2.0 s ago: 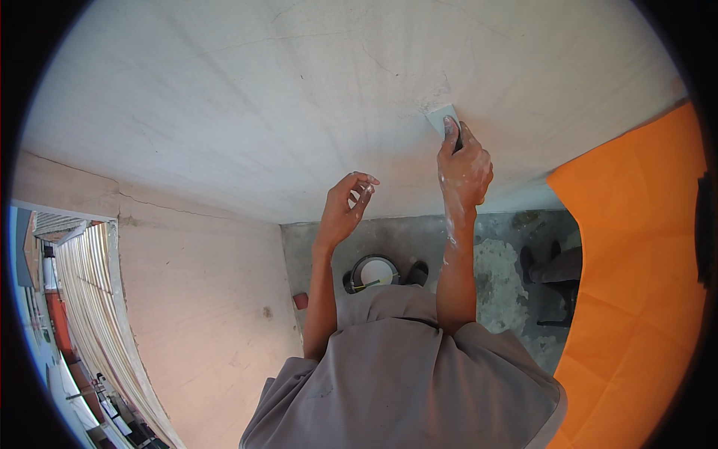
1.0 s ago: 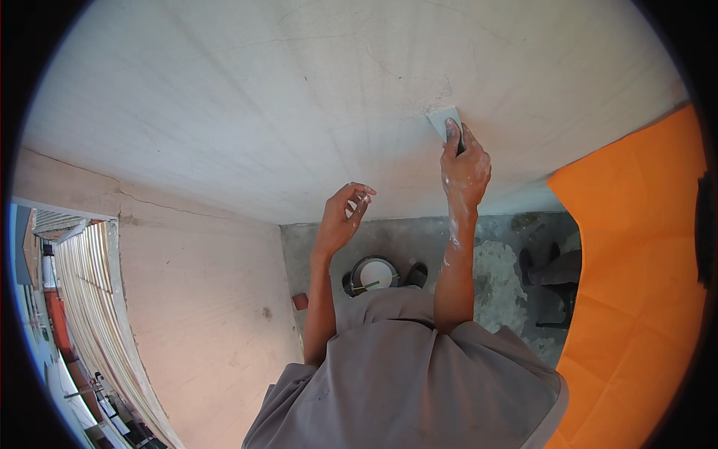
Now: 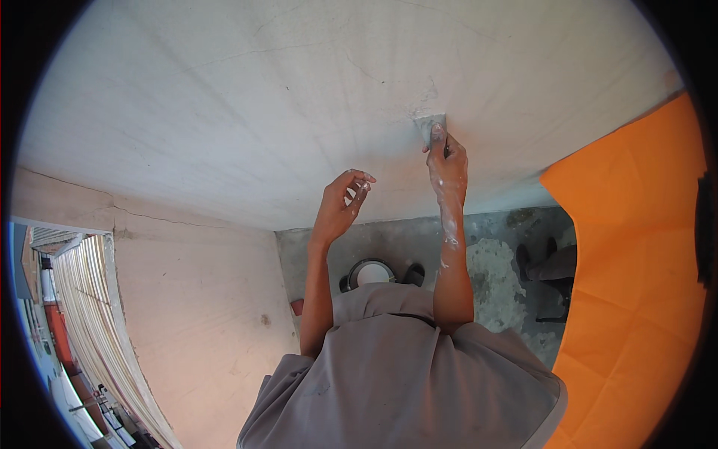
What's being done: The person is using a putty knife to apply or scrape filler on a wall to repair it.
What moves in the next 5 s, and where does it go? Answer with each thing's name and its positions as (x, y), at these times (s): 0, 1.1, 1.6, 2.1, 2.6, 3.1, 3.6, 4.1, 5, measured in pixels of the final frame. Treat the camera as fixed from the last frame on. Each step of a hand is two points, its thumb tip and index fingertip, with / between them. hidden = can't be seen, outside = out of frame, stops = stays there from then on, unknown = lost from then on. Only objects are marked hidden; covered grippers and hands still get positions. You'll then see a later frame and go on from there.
putty knife with metal blade and black handle: (434, 131) (437, 133) (436, 133) (447, 133) (448, 143) (446, 146) (444, 134) (437, 125) (441, 131)
right hand: (436, 125)/(427, 144) (437, 127)/(430, 151) (439, 128)/(440, 138) (449, 129)/(450, 138) (452, 139)/(454, 146) (444, 140)/(434, 161) (443, 125)/(434, 151) (441, 119)/(436, 142) (441, 127)/(439, 133)

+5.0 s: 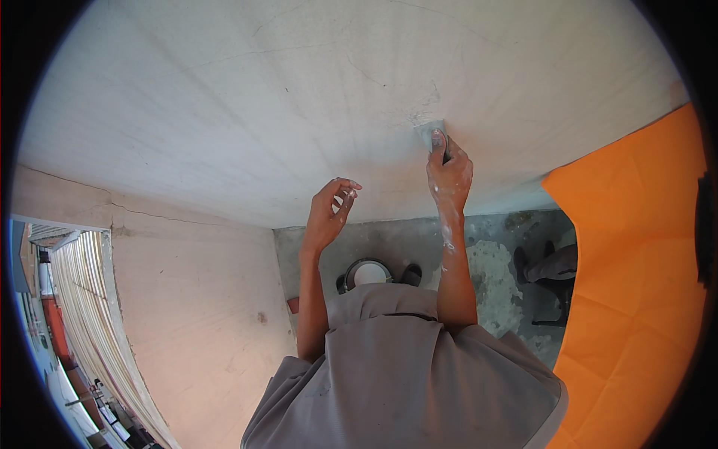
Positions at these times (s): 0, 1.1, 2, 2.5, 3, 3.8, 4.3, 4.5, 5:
putty knife with metal blade and black handle: (435, 137) (427, 127) (425, 126) (423, 124) (433, 137) (427, 133) (424, 135) (429, 134) (431, 135)
left hand: (352, 194)/(356, 188) (354, 200)/(357, 195) (354, 203)/(357, 197) (356, 207)/(360, 201) (351, 195)/(353, 189) (337, 138)/(340, 131) (332, 130)/(337, 126) stops
right hand: (435, 133)/(433, 139) (428, 122)/(429, 133) (424, 121)/(421, 130) (423, 119)/(424, 136) (435, 131)/(434, 144) (429, 130)/(425, 149) (423, 129)/(414, 149) (433, 131)/(430, 144) (432, 133)/(430, 143)

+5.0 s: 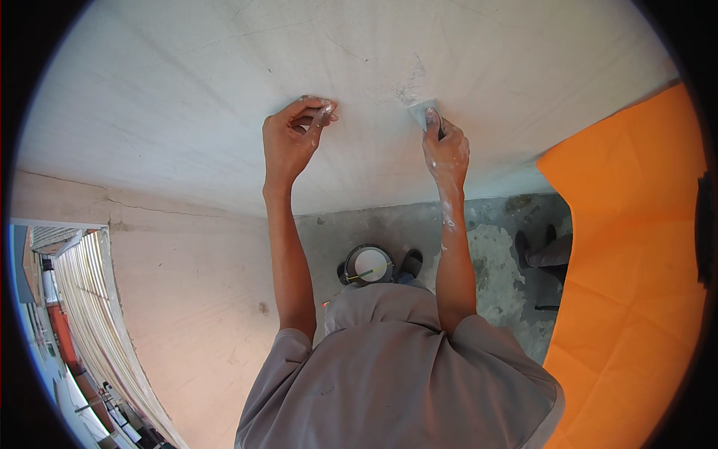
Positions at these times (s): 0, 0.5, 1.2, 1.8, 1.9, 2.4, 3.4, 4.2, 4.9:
putty knife with metal blade and black handle: (429, 117) (430, 116) (434, 116) (436, 104) (438, 107) (434, 116) (438, 113) (429, 114) (437, 104)
left hand: (327, 112)/(329, 107) (325, 111)/(328, 108) (326, 109)/(327, 107) (322, 112)/(330, 109) (323, 113)/(331, 111) (328, 117)/(334, 110) (322, 130)/(326, 123) (346, 227)/(352, 221) (347, 242)/(351, 235)
right hand: (429, 114)/(427, 125) (432, 113)/(435, 122) (440, 112)/(441, 122) (435, 101)/(444, 101) (437, 104)/(443, 103) (432, 106)/(433, 134) (437, 108)/(440, 116) (425, 110)/(427, 112) (438, 100)/(446, 102)

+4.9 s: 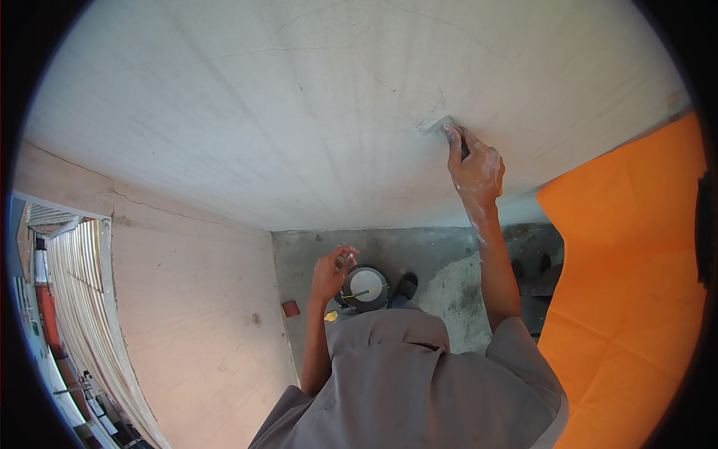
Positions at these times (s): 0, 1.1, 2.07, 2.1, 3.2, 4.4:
putty knife with metal blade and black handle: (450, 132) (448, 130) (443, 131) (442, 130) (436, 134) (433, 210)
left hand: (351, 258)/(355, 251) (351, 260)/(355, 254) (355, 265)/(360, 259) (355, 265)/(359, 260) (354, 274)/(358, 267) (349, 268)/(353, 262)
right hand: (451, 129)/(458, 132) (450, 129)/(455, 134) (443, 129)/(442, 136) (444, 128)/(445, 136) (437, 129)/(427, 150) (439, 215)/(436, 215)

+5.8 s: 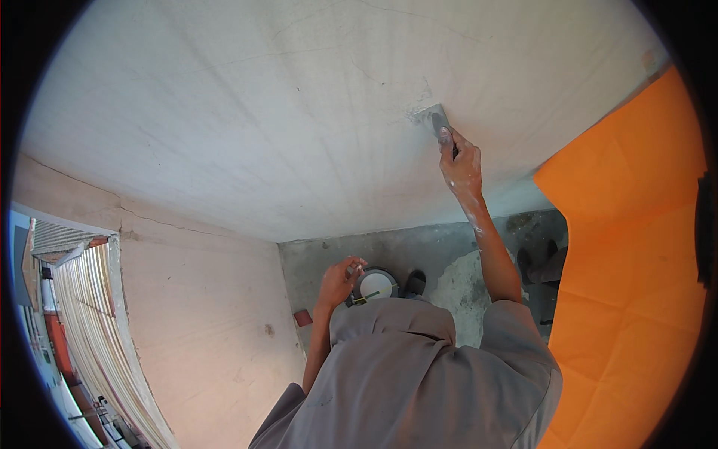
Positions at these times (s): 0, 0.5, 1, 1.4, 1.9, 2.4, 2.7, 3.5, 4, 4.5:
left hand: (358, 270)/(362, 264) (357, 269)/(360, 262) (359, 269)/(362, 263) (355, 267)/(358, 261) (360, 259)/(363, 254) (363, 259)/(366, 254) (353, 258)/(356, 254) (347, 261)/(350, 257) (341, 256)/(343, 251) (345, 255)/(348, 250)
right hand: (444, 131)/(442, 133) (444, 133)/(442, 148) (444, 131)/(446, 150) (438, 130)/(436, 153) (433, 132)/(427, 157) (431, 130)/(424, 158) (433, 130)/(425, 158) (442, 128)/(440, 145) (444, 127)/(444, 138) (451, 125)/(451, 142)

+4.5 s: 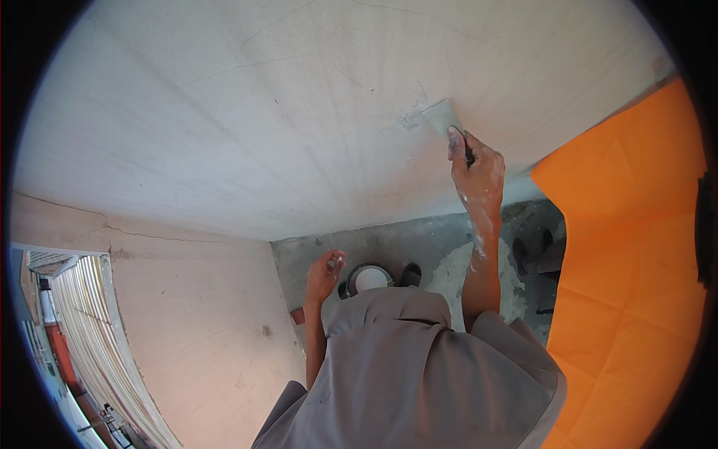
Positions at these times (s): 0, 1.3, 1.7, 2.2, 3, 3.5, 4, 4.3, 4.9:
putty knife with metal blade and black handle: (450, 125) (453, 125) (450, 123) (444, 135) (440, 139) (440, 140) (443, 133) (440, 138) (442, 139)
left hand: (340, 259)/(343, 254) (346, 260)/(349, 255) (354, 266)/(357, 261) (338, 275)/(341, 269) (345, 263)/(347, 257) (345, 272)/(347, 264) (355, 276)/(358, 269) stops
right hand: (454, 131)/(454, 147) (454, 128)/(452, 157) (452, 129)/(448, 158) (452, 140)/(456, 148) (437, 137)/(437, 158) (441, 140)/(440, 147) (444, 133)/(447, 144) (437, 137)/(437, 146) (437, 139)/(437, 150)

